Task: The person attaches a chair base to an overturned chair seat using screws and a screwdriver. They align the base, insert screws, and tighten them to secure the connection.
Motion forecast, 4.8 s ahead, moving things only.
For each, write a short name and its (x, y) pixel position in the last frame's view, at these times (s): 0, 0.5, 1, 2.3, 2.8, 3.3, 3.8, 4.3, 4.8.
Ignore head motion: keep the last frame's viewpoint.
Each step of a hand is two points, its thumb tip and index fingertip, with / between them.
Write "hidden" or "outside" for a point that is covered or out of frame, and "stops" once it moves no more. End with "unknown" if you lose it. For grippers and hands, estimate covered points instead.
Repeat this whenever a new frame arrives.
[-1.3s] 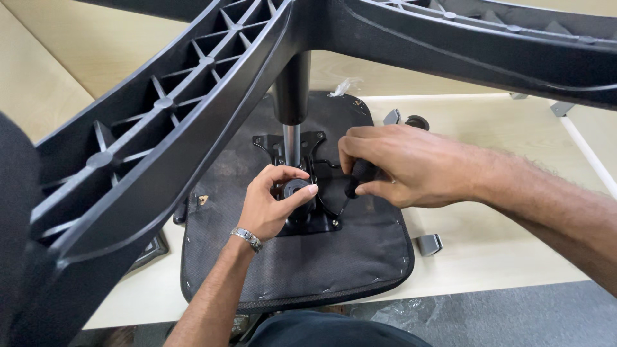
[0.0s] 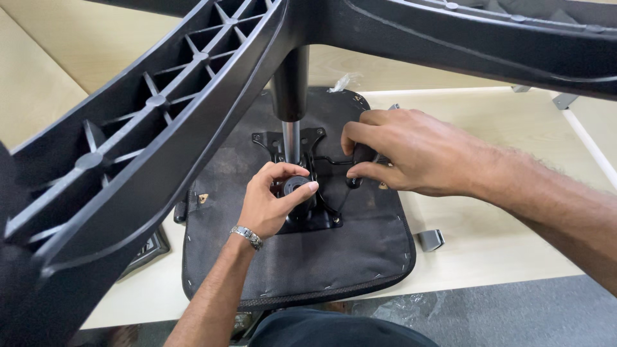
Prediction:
black-handled screwdriver: (356, 176) (358, 178) (352, 179) (367, 184) (360, 184) (350, 178) (353, 178) (354, 177) (358, 179)
left hand: (314, 188)/(305, 177) (313, 188)/(304, 177) (314, 189)/(305, 178) (313, 189)/(304, 177) (296, 218)/(275, 179) (293, 249)/(268, 193) (297, 246)/(269, 192) (296, 248)/(268, 193) (297, 248)/(261, 193)
right hand: (351, 181)/(352, 150) (360, 183)/(352, 152) (338, 184)/(350, 153) (360, 172)/(380, 151) (358, 183)/(373, 154) (330, 173)/(358, 152) (346, 177)/(354, 159) (351, 178)/(348, 152) (353, 184)/(351, 156)

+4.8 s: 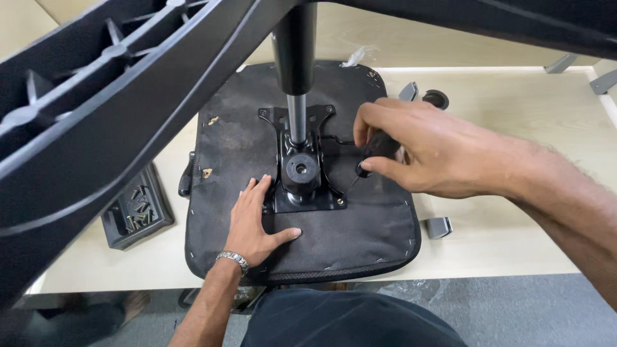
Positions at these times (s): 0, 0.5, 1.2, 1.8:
right hand: (360, 172)/(360, 142) (348, 163)/(367, 136) (364, 173)/(349, 152) (361, 164)/(365, 140)

